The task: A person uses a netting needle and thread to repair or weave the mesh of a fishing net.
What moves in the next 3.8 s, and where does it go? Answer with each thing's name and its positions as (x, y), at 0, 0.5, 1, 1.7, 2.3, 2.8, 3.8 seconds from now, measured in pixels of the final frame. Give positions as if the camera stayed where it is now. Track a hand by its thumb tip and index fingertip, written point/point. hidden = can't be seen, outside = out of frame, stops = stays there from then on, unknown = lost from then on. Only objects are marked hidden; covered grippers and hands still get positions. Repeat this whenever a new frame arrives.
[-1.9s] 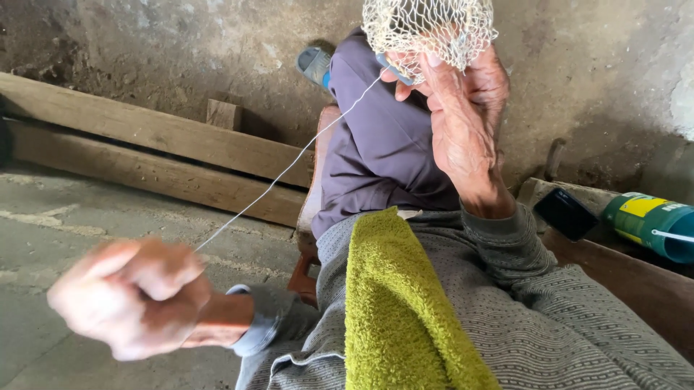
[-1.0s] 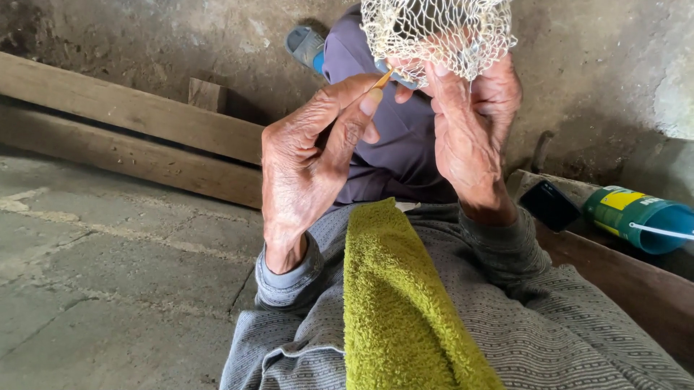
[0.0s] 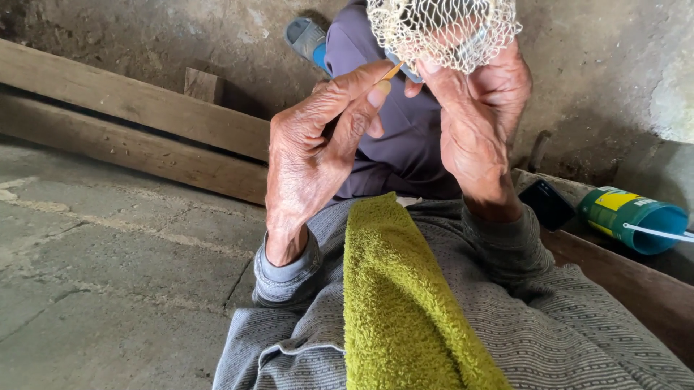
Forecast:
white fishing net: (442, 29) (448, 33) (452, 38) (453, 39) (452, 39) (447, 40) (454, 36)
wooden netting needle with thread: (390, 74) (394, 69) (397, 68) (399, 64) (399, 62) (398, 75) (341, 83)
left hand: (381, 97)/(388, 63) (385, 93)/(393, 60) (387, 91)/(398, 58) (387, 86)/(399, 57) (387, 83)/(399, 58) (390, 93)/(403, 82) (381, 79)/(372, 48)
right hand: (431, 62)/(453, 27) (431, 61)/(453, 34) (432, 59)/(455, 37) (432, 64)/(457, 40) (431, 62)/(455, 38) (431, 66)/(449, 43) (429, 57)/(460, 30)

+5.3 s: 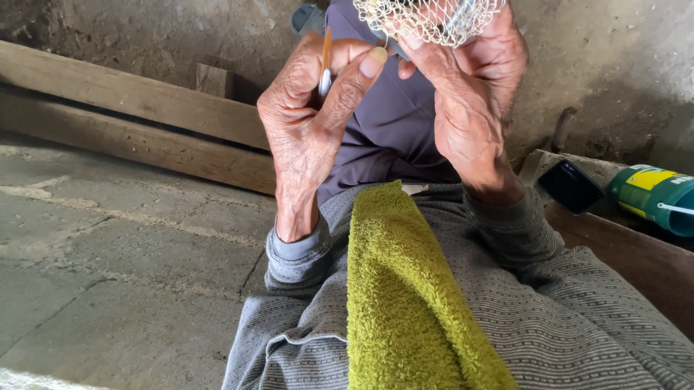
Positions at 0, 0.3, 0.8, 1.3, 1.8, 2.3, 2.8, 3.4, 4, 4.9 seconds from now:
wooden netting needle with thread: (325, 74) (353, 47) (380, 44) (382, 42) (380, 42) (383, 42) stops
left hand: (374, 62)/(367, 73) (340, 63)/(374, 56) (369, 66)/(376, 50) (371, 63)/(377, 48) (369, 62)/(376, 52) (374, 64)/(379, 51) (370, 62)/(376, 53) (370, 62)/(377, 53) (372, 61)/(378, 52) (377, 60)/(374, 51)

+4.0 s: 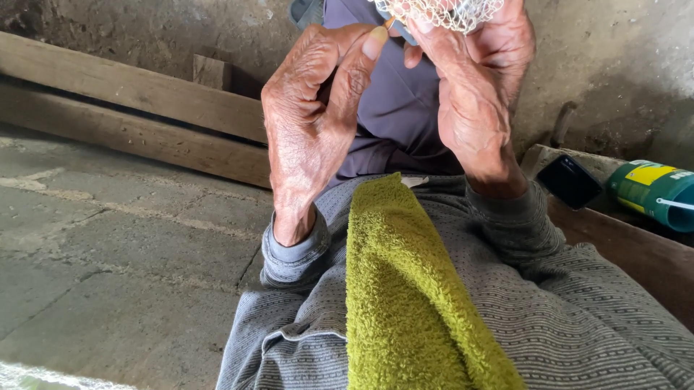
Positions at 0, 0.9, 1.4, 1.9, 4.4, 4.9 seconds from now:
white fishing net: (437, 12) (432, 16) (425, 15) (434, 3) outside outside
wooden netting needle with thread: (388, 25) (392, 25) (356, 61) (356, 63) hidden outside
blue-grey mesh gauge stick: (403, 31) (404, 36) (406, 40) (403, 54) hidden hidden
left hand: (375, 48)/(382, 38) (381, 47)/(378, 37) (379, 45)/(391, 59) (393, 35)/(368, 27) unknown
right hand: (415, 19)/outside (417, 27)/outside (422, 26)/(442, 11) (413, 33)/(428, 2) (409, 13)/outside (402, 35)/outside

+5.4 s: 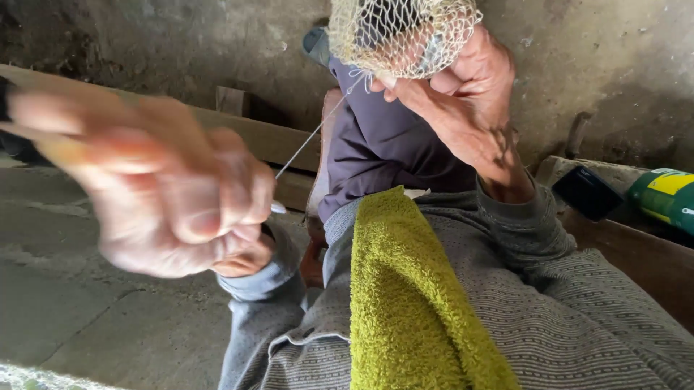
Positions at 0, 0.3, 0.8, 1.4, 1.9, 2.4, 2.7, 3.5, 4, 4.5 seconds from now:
white fishing net: (403, 35) (414, 30) (424, 26) (428, 22) (412, 25) (402, 25) (412, 25) (412, 26) (408, 30) (422, 33)
wooden netting needle with thread: (297, 117) (261, 153) (227, 168) (178, 210) (302, 119) (332, 112) (331, 118) (328, 104) stops
blue-grey mesh gauge stick: hidden (371, 56) (382, 54) (385, 44) (374, 70) (379, 81) (379, 70) (396, 78) (393, 82) (403, 81)
right hand: (389, 75)/(408, 36) (391, 60)/(419, 18) (397, 57)/(435, 11) (400, 46)/(440, 2) (396, 64)/(416, 30) (395, 62)/(419, 58) (398, 52)/(416, 30) (446, 41)/(461, 35) (435, 40)/(459, 33) (429, 57)/(479, 65)

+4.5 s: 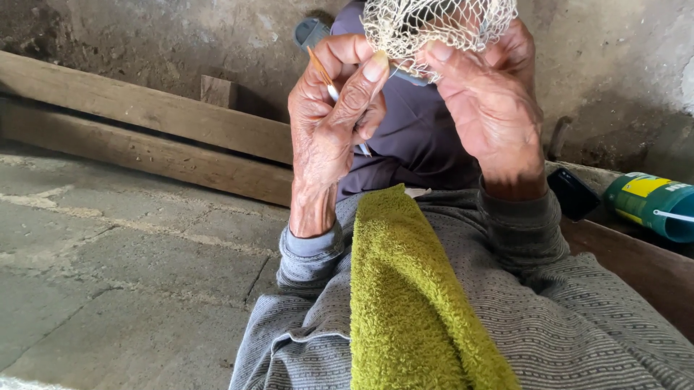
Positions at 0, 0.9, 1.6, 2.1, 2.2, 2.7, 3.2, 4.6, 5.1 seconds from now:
white fishing net: (436, 28) (444, 19) (451, 20) (449, 21) (446, 20) (435, 21) (430, 23) (444, 29) (447, 27)
wooden netting needle with thread: (336, 97) (338, 92) (334, 109) (340, 91) (338, 91) (329, 97) (327, 96) (358, 103) (364, 71)
left hand: (377, 68)/(373, 57) (382, 65)/(382, 53) (394, 93)/(389, 84) (397, 60)/(391, 47) (391, 57)/(387, 51) (375, 60)/(374, 55) (375, 58)/(374, 54) (343, 48)/(372, 54) (358, 95)/(365, 72)
right hand: (438, 55)/(488, 64) (442, 44)/(475, 30) (442, 51)/(488, 19) (434, 53)/(476, 12) (439, 61)/(485, 19) (465, 49)/(474, 6) (466, 48)/(474, 34) (431, 65)/(467, 65) (438, 62)/(483, 80)

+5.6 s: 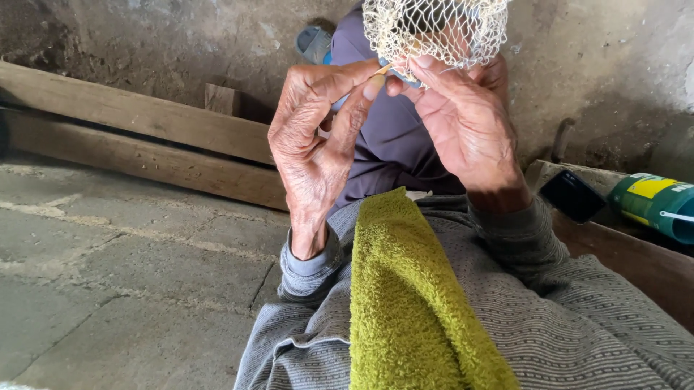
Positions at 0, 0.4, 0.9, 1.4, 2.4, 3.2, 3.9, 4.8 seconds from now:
white fishing net: (434, 30) (431, 29) (423, 28) (428, 33) (447, 1) (392, 11) (368, 18) (384, 25)
wooden netting needle with thread: (352, 93) (355, 91) (377, 82) (347, 75) hidden (331, 88) (317, 113) (325, 84)
blue-grey mesh gauge stick: (402, 75) (404, 79) hidden hidden (418, 49) (384, 68) (361, 77) (391, 84)
left hand: (373, 88)/(370, 68) (375, 85)/(375, 73) (396, 82)/(392, 50) (412, 81)/(415, 67) (394, 148)/(390, 148) (308, 14)/(361, 59) (291, 54)/(319, 43) (352, 31)/(344, 23)
right hand: (426, 64)/(472, 83) (421, 63)/(471, 86) (413, 78)/(452, 85) (434, 97)/(461, 78) (434, 32)/(467, 43) (413, 20)/(396, 31) (428, 41)/(443, 22) (430, 19)/(416, 7)

